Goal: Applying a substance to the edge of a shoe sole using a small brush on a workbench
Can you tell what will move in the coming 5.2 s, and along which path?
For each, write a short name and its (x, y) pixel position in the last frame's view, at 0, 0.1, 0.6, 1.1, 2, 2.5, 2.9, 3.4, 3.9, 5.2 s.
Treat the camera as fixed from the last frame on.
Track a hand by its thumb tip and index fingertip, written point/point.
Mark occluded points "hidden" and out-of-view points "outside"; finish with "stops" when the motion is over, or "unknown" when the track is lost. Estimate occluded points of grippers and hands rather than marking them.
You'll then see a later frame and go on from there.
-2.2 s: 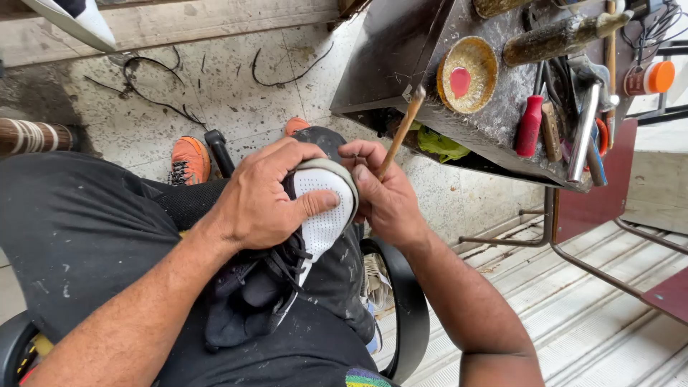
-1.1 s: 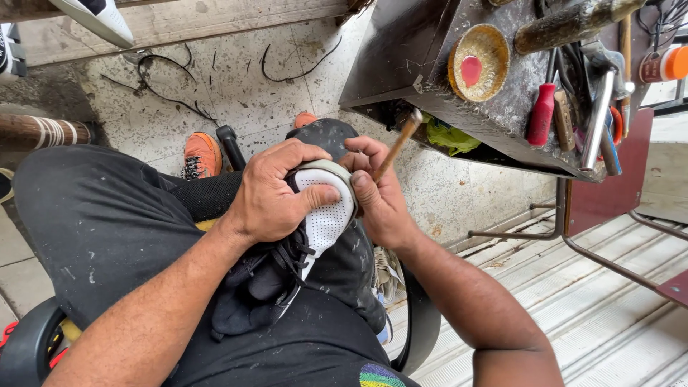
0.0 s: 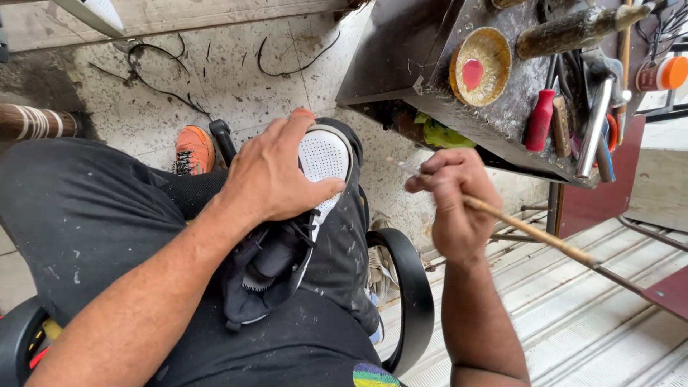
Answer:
black and white sneaker: (288, 224) (289, 226) (289, 228) (287, 230) (315, 212) (314, 211) (315, 212) (313, 213) (311, 216) (310, 217)
small wooden-handled brush: (500, 216) (471, 220) (431, 228) (421, 223) (563, 81) (556, 107) (533, 128) (493, 187) (437, 193) (440, 180)
left hand: (341, 182)/(313, 127) (339, 178)/(313, 128) (332, 175)/(313, 128) (329, 175)/(309, 129) (340, 145)/(303, 103) (344, 148)/(303, 106) (341, 148)/(300, 106) (337, 156)/(311, 112) (341, 153)/(309, 111) (335, 155)/(309, 113)
right hand: (440, 173)/(420, 184) (399, 193)/(410, 194) (368, 186)/(371, 198) (357, 191)/(361, 204) (510, 75)/(522, 64) (544, 98)/(554, 90) (551, 102)/(533, 105) (430, 177)/(451, 172) (372, 160)/(377, 173) (377, 152)/(383, 166)

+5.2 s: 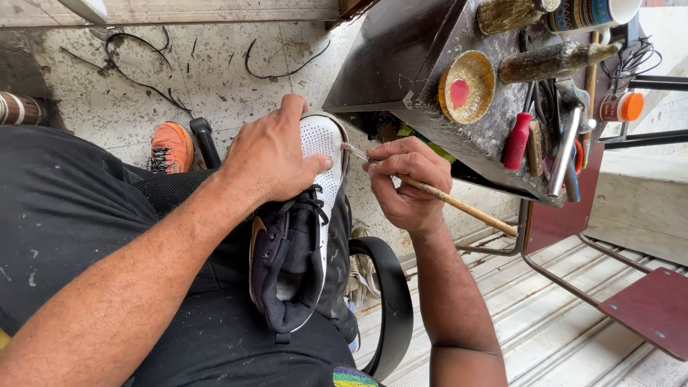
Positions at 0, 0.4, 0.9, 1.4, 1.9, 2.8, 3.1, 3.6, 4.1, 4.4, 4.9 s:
black and white sneaker: (297, 220) (297, 220) (297, 224) (298, 225) (294, 228) (292, 227) (291, 227) (298, 226) (285, 239) (276, 251) (245, 256)
small wooden-handled brush: (430, 190) (435, 185) (424, 187) (488, 209) (416, 177) (401, 241) (410, 233) (407, 175) (372, 161) (379, 176) (350, 181)
left hand: (327, 160)/(302, 115) (327, 161)/(302, 116) (331, 166)/(306, 120) (335, 187)/(298, 100) (334, 184)/(304, 97) (334, 186)/(304, 105) (330, 188)/(299, 110) (338, 183)/(310, 116) (321, 203)/(300, 127) (307, 204)/(280, 108) (270, 184)/(240, 87)
right hand: (370, 159)/(376, 174) (369, 160)/(380, 175) (361, 177)/(366, 187) (412, 193)/(437, 183) (357, 182)/(362, 175) (352, 187)/(355, 202) (358, 194)/(358, 209) (371, 201)/(365, 186) (343, 194)/(320, 179) (335, 201)/(310, 187) (304, 206)/(283, 155)

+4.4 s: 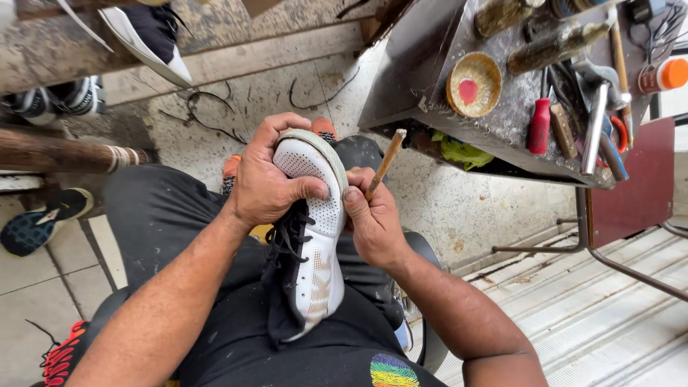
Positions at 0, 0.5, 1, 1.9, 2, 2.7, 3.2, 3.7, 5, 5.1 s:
black and white sneaker: (307, 231) (282, 229) (292, 193) (302, 179) (296, 182) (304, 217) (324, 226) (328, 220) (339, 219) (333, 223)
small wooden-handled brush: (384, 167) (354, 169) (350, 135) (385, 89) (379, 95) (398, 66) (395, 73) (381, 61) (479, 119) (465, 138)
left hand: (327, 192)/(302, 125) (295, 176)/(271, 113) (309, 134)/(287, 80) (327, 111)/(308, 60) (320, 112)/(299, 60) (356, 137)/(336, 64) (389, 136)/(377, 81) (374, 125)/(362, 92) (367, 158)/(363, 119) (377, 157)/(374, 125)
right hand: (350, 189)/(331, 182) (321, 190)/(305, 157) (331, 154)/(324, 147) (351, 105)/(323, 105) (348, 111)/(321, 109) (370, 99)/(373, 138) (379, 106)/(396, 135) (383, 101)/(406, 130) (413, 150)/(404, 100) (396, 161)/(385, 113)

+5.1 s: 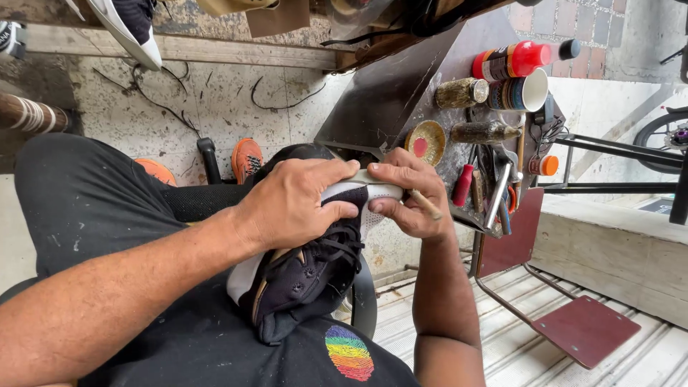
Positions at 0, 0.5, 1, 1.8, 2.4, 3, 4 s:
black and white sneaker: (312, 249) (315, 200) (311, 189) (311, 184) (302, 198) (306, 181) (318, 208)
small wooden-handled brush: (424, 203) (430, 199) (390, 201) (393, 186) (393, 213) (413, 207) (355, 201)
left hand: (359, 204)/(360, 177) (328, 215)/(337, 177) (344, 185)/(330, 174) (357, 181)/(336, 171) (281, 191)/(237, 133) (274, 209)/(240, 152) (322, 207)/(297, 140)
right hand: (369, 207)/(369, 168) (367, 218)/(389, 161) (352, 217)/(370, 190) (370, 194)/(378, 180) (355, 224)/(366, 202) (370, 201)/(390, 189) (312, 248)/(326, 188)

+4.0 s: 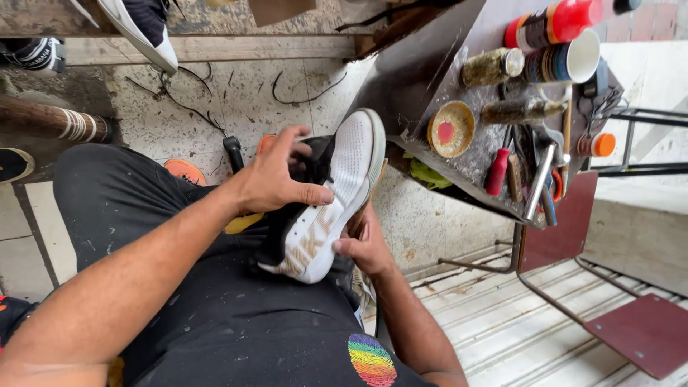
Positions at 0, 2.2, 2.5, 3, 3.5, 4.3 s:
black and white sneaker: (142, 30) (142, 30) (142, 30) (142, 30) (134, 20) (234, 149)
small wooden-handled brush: (371, 193) hidden (362, 202) (357, 202) (341, 222) (355, 242)
right hand: (326, 244)/(340, 180) (328, 210)/(329, 188) (357, 200)/(305, 203) (343, 191)/(318, 203) (297, 221)/(293, 224) (319, 218)/(313, 212)

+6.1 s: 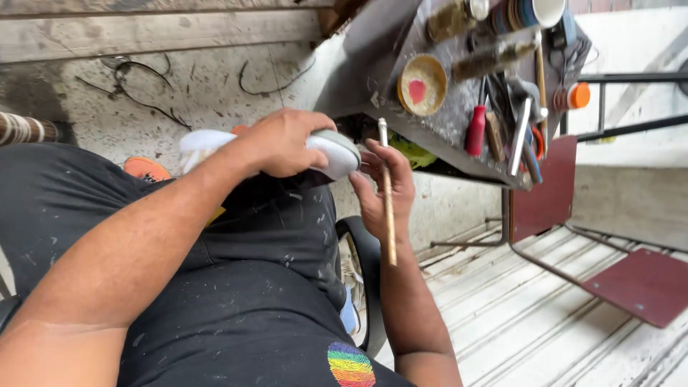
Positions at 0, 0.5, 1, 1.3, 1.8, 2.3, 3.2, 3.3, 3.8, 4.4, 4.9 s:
black and white sneaker: (274, 161) (276, 169) (248, 178) (253, 170) (278, 163) (273, 168) (252, 174) (250, 173) (244, 172) (237, 175) (231, 178)
small wooden-handled brush: (387, 191) (387, 190) (456, 194) (499, 124) (477, 90) (474, 116) (431, 171) (416, 174) (398, 173) (390, 172) (387, 171)
left hand: (329, 165)/(336, 132) (354, 143)/(320, 133) (331, 143)/(301, 127) (332, 138)/(301, 125) (336, 130)/(295, 123) (334, 133)/(294, 124) (332, 135)/(295, 137) (333, 138)/(294, 141) (336, 137)/(295, 134) (332, 139)/(296, 135) (330, 136)/(297, 132)
right hand: (352, 172)/(378, 148) (358, 165)/(381, 147) (429, 158)/(428, 149) (450, 108)/(454, 100) (436, 89)/(443, 82) (468, 103)/(469, 108) (393, 161)/(405, 157) (372, 161)/(385, 156) (357, 154)/(367, 153) (347, 148)/(357, 151) (347, 147)/(356, 150)

